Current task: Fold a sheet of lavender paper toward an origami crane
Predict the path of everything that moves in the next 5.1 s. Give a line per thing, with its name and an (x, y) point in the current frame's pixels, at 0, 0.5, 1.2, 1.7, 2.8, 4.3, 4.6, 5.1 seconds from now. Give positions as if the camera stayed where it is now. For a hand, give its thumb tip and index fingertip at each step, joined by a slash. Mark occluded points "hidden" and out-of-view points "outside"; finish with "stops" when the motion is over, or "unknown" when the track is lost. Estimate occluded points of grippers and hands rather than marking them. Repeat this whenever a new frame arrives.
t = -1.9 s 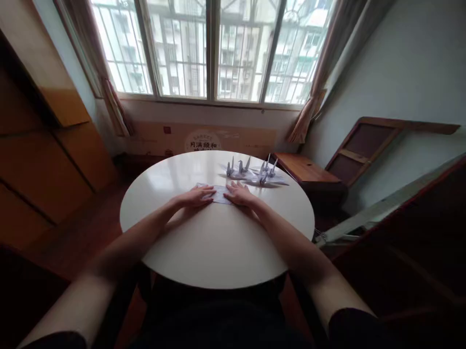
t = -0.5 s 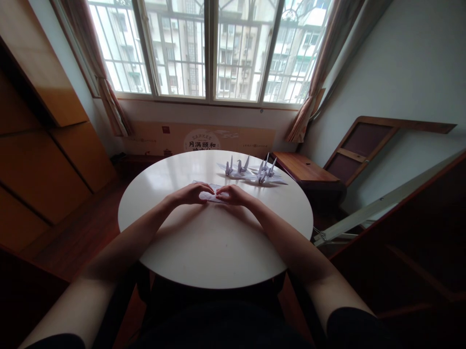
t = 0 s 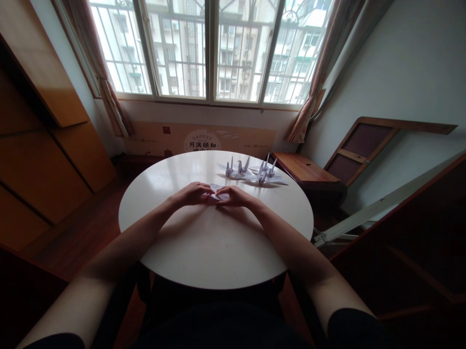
right hand: (218, 205)/(215, 198) (220, 203)/(216, 201) (226, 190)/(224, 175) (227, 191)/(225, 190) (232, 188)/(233, 190) (218, 199)/(215, 191) unknown

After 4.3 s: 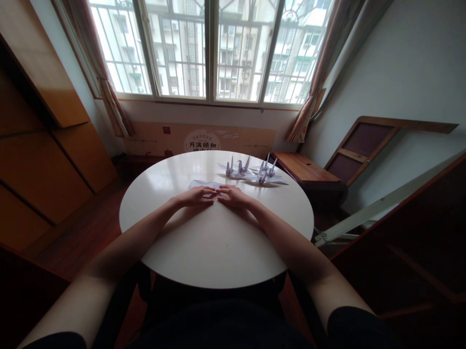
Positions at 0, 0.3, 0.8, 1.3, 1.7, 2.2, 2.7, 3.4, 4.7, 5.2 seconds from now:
lavender paper sheet: (214, 187) (214, 187) (214, 187) (214, 187) (214, 190) (213, 188) (220, 185) (215, 194) stops
left hand: (214, 202)/(218, 195) (214, 202)/(218, 195) (214, 202)/(218, 195) (213, 202)/(218, 195) (212, 202)/(218, 190) (212, 194)/(211, 195) (211, 179)/(210, 177) (214, 197)/(218, 197) (206, 199)/(213, 194) (205, 202)/(213, 194)

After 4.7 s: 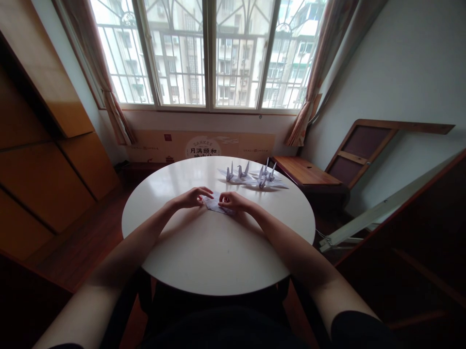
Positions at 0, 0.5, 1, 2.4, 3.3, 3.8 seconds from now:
right hand: (219, 206)/(220, 204) (219, 206)/(220, 205) (219, 205)/(220, 205) (223, 200)/(216, 199) (224, 194)/(221, 187) (224, 198)/(221, 196)

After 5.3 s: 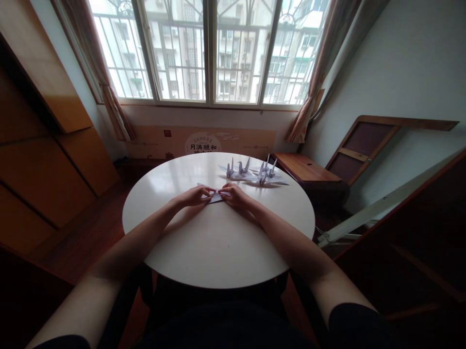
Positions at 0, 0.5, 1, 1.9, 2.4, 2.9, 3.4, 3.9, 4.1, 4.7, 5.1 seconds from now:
left hand: (212, 200)/(212, 204) (206, 195)/(207, 196) (206, 195)/(207, 197) (216, 203)/(220, 200) (217, 203)/(222, 202) (218, 206)/(224, 198) (218, 205)/(220, 202) (213, 201)/(213, 198) stops
right hand: (221, 196)/(217, 193) (212, 204)/(209, 196) (227, 192)/(229, 195) (224, 196)/(220, 194) (224, 196)/(219, 194) (223, 196)/(219, 194) (224, 194)/(218, 194) (232, 190)/(230, 188) (236, 188)/(232, 185) (221, 198)/(215, 201) (223, 195)/(216, 192)

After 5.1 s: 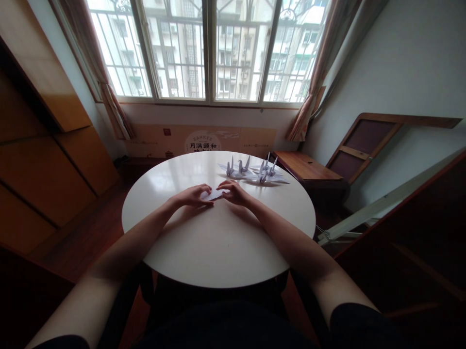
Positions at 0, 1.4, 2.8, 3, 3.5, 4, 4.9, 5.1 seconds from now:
left hand: (212, 205)/(211, 197) (208, 193)/(215, 191) (209, 189)/(216, 178) (209, 185)/(217, 178) (210, 184)/(210, 177) (210, 183)/(207, 180) (217, 204)/(220, 196) (215, 206)/(218, 194)
right hand: (223, 194)/(216, 191) (219, 185)/(218, 176) (226, 184)/(217, 180) (229, 185)/(219, 180) (222, 191)/(214, 187) (223, 184)/(223, 174) (224, 192)/(220, 192) (224, 193)/(220, 191)

